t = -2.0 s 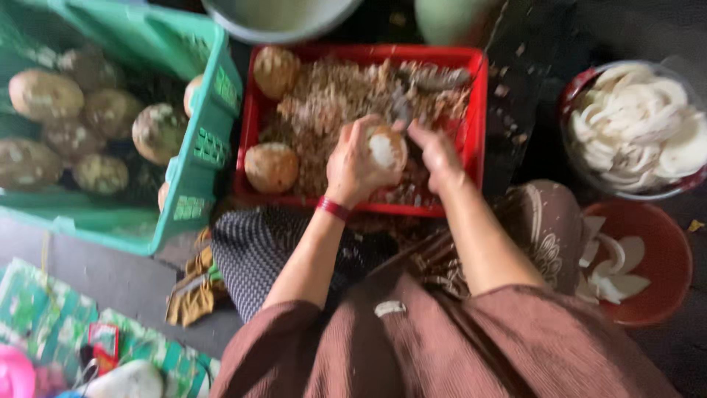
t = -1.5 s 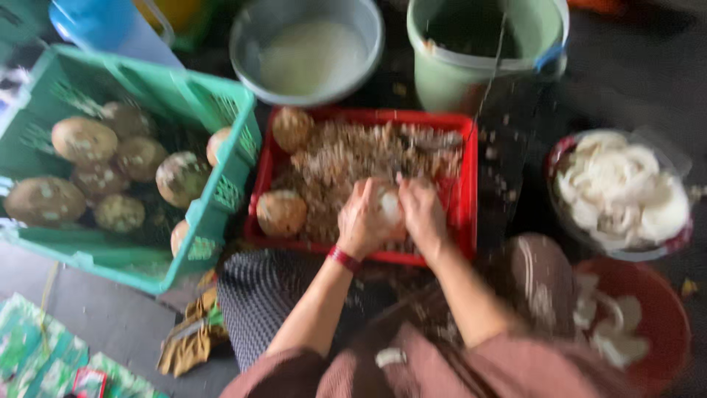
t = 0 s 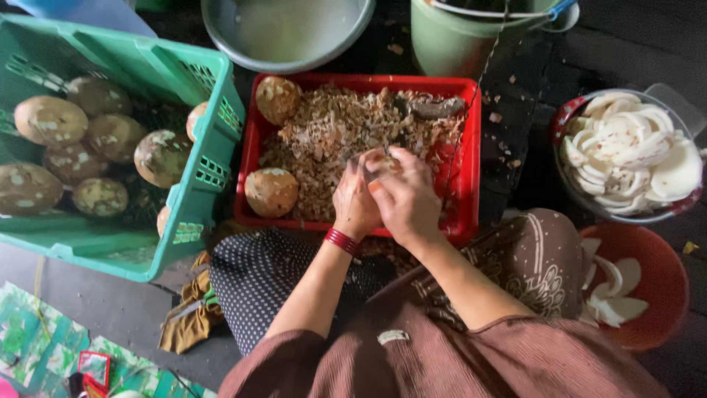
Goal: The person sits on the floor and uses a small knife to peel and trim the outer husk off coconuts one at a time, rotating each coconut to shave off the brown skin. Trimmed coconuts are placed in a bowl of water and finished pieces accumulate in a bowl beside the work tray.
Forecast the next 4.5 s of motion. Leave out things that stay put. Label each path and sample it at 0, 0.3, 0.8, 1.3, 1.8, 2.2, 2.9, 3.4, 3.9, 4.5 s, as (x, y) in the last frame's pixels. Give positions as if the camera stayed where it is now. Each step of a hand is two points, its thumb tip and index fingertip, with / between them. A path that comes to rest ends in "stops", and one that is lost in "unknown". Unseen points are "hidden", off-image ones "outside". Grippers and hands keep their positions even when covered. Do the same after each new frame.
small metal peeler: (386, 151) (395, 146) (402, 139) (393, 146) (356, 163) (389, 154) (400, 144) (385, 142) (405, 135) (365, 151)
left hand: (389, 184)/(378, 150) (402, 208)/(378, 155) (401, 204)/(375, 153) (397, 200)/(373, 146) (399, 198)/(374, 149) (396, 189)/(373, 146) (396, 211)/(387, 156) (403, 201)/(381, 147) (402, 200)/(364, 158) (399, 200)/(371, 151)
right hand: (389, 169)/(391, 164) (389, 158)/(383, 153) (401, 161)/(393, 166) (393, 163)/(389, 159) (384, 169)/(384, 164) (389, 174)/(388, 168) (403, 150)/(395, 153) (394, 155)/(395, 155) (412, 154)/(400, 151) (392, 160)/(391, 155)

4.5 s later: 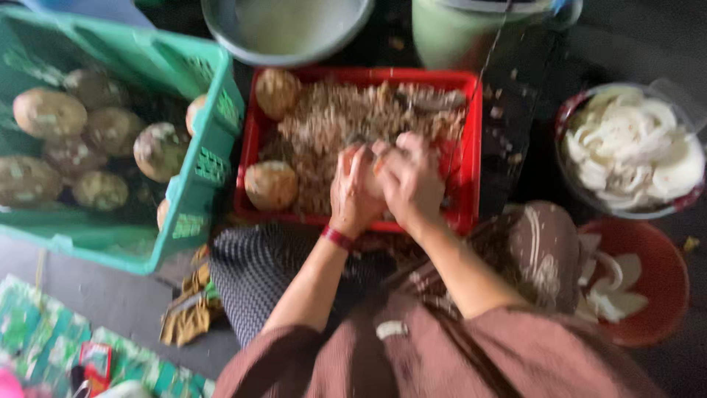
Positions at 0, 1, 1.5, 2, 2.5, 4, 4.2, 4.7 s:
white peeled coconut: (373, 174) (377, 169) (373, 169) (380, 172) (305, 153) (336, 147) (328, 143) (335, 147)
small metal peeler: (365, 144) (393, 142) (407, 124) (416, 137) hidden hidden hidden hidden
knife with dark blade and pale handle: hidden hidden hidden hidden hidden (407, 122) (416, 117) (394, 155)
left hand: (399, 193)/(371, 144) (400, 189)/(373, 144) (398, 196)/(343, 149) (396, 199)/(368, 145) (260, 155)/(308, 129) (289, 151)/(344, 131) (283, 150)/(337, 129) (289, 151)/(330, 130)
right hand: (392, 153)/(391, 148) (389, 152)/(387, 152) (413, 141)/(401, 138) (409, 148)/(406, 154) (408, 137)/(408, 134) (398, 149)/(405, 149) (399, 157)/(403, 141) (397, 175)/(398, 173)

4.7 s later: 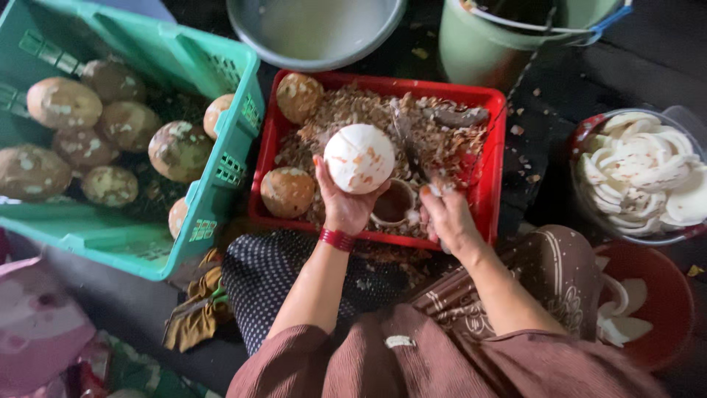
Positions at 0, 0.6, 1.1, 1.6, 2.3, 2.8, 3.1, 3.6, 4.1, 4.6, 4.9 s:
white peeled coconut: (359, 158) (367, 158) (368, 149) (355, 151) (360, 143) (375, 156) (364, 155) (400, 177) (400, 193) (404, 187) (406, 189)
knife with dark blade and pale handle: (420, 171) (431, 193) (394, 192) (396, 172) (389, 174) (398, 185) (427, 152) (404, 143) stops
left hand: (313, 160)/(355, 141) (331, 157)/(349, 141) (357, 161)/(343, 137) (321, 150)/(338, 134) (337, 152)/(360, 143) (368, 172)/(342, 127) (366, 166)/(339, 139) (419, 204)/(388, 144) (401, 210)/(389, 163) (400, 201)/(380, 160) (386, 208)/(386, 164)
right hand: (423, 192)/(423, 189) (413, 202)/(412, 200) (392, 219)/(386, 206) (414, 204)/(411, 205) (398, 201)/(408, 200) (400, 201)/(406, 194) (429, 186)/(438, 180) (409, 218)/(408, 158) (428, 212)/(409, 169) (416, 192)/(431, 148) (427, 199)/(440, 146)

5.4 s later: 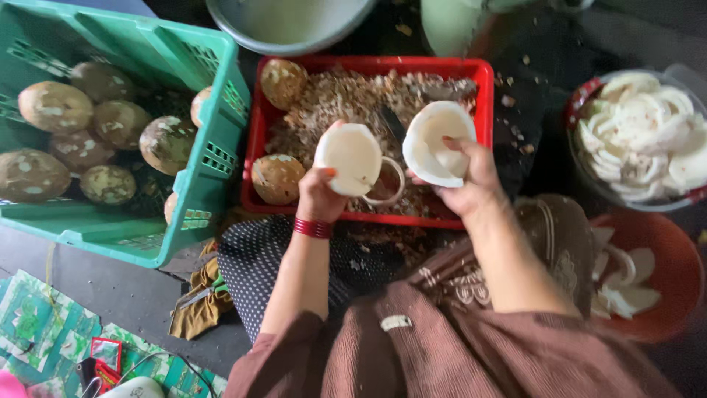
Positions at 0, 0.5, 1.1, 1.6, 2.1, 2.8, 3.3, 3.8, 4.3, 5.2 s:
white peeled coconut: (425, 147) (396, 162) (415, 146) (311, 11) (307, 13) outside (441, 109) outside (669, 124) (619, 128)
left hand: (332, 176)/(344, 133) (367, 165)/(369, 136) (330, 174)/(346, 144) (287, 17)/(291, 5) (285, 20)/(287, 25) (275, 10)/outside (417, 113)/(407, 95) (388, 130)/(384, 105) (381, 128)/(376, 113) (330, 132)/(322, 116)
right hand: (442, 145)/(429, 133) (408, 162)/(409, 138) (432, 140)/(403, 115) (324, 9)/outside (319, 15)/outside outside (446, 125)/(428, 115) (698, 148)/outside (638, 133)/outside (572, 137)/(607, 112)

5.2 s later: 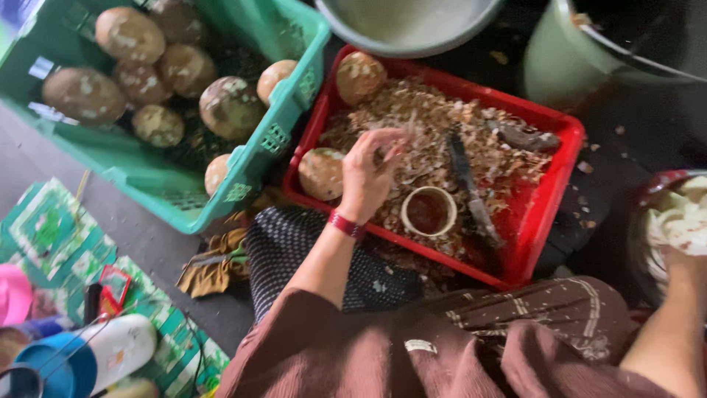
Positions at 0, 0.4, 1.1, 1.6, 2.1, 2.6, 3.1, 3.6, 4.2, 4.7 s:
knife with dark blade and pale handle: (471, 192) (471, 192) (471, 192) (471, 192) (471, 192) (471, 192) (466, 176) (506, 195) (461, 242) (459, 236)
large brown oval coconut: (84, 96) (84, 96) (84, 96) (87, 95) (94, 86) (292, 136) (443, 215) (439, 212) stops
light tan speckled coconut: (130, 35) (130, 35) (143, 45) (196, 146) stops
left hand: (399, 152)/(399, 135) (361, 97)/(360, 72) (154, 62)/(126, 22) (119, 106)/(82, 52) (103, 84)/(52, 48) (312, 175)/(261, 88) (441, 259)/(435, 178) (440, 253)/(431, 176) (441, 249)/(437, 178) (434, 250)/(440, 176)
right hand: (644, 229)/(693, 215) (533, 200)/(546, 179) (501, 179)/(500, 169) (505, 181)/(501, 171) (493, 170)/(491, 160) (474, 198)/(467, 191) (458, 207)/(469, 185) (502, 217)/(513, 194) (445, 253)/(477, 200) (443, 250)/(470, 198)

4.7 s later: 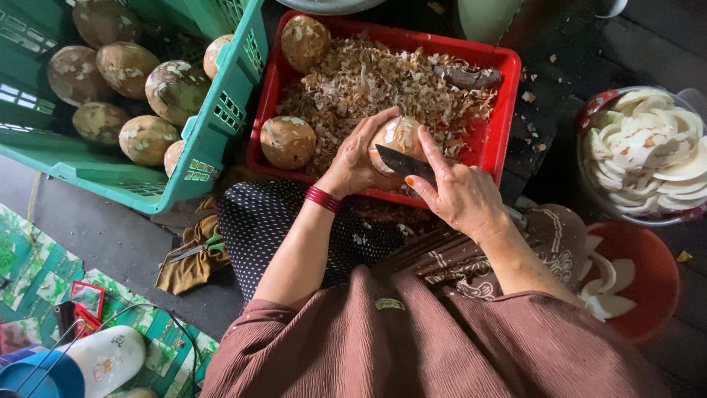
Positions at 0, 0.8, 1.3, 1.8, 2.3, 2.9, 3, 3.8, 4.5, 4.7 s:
knife with dark blade and pale handle: (424, 170) (422, 166) (413, 140) (416, 172) (423, 168) (426, 126) (435, 132) (422, 169) (427, 145) (422, 174)
left hand: (402, 185)/(395, 110) (403, 184)/(399, 113) (406, 180)/(393, 110) (411, 181)/(394, 109) (412, 183)/(395, 112) (417, 182)/(393, 114) (413, 184)/(396, 113) (411, 181)/(395, 113) stops
right hand: (410, 180)/(425, 124) (411, 178)/(419, 124) (408, 153)/(420, 118) (404, 179)/(429, 125) (410, 174)/(430, 124) (423, 127)/(427, 110) (429, 133)/(428, 112) (407, 174)/(433, 126) (416, 150)/(433, 130) (409, 176)/(435, 126)

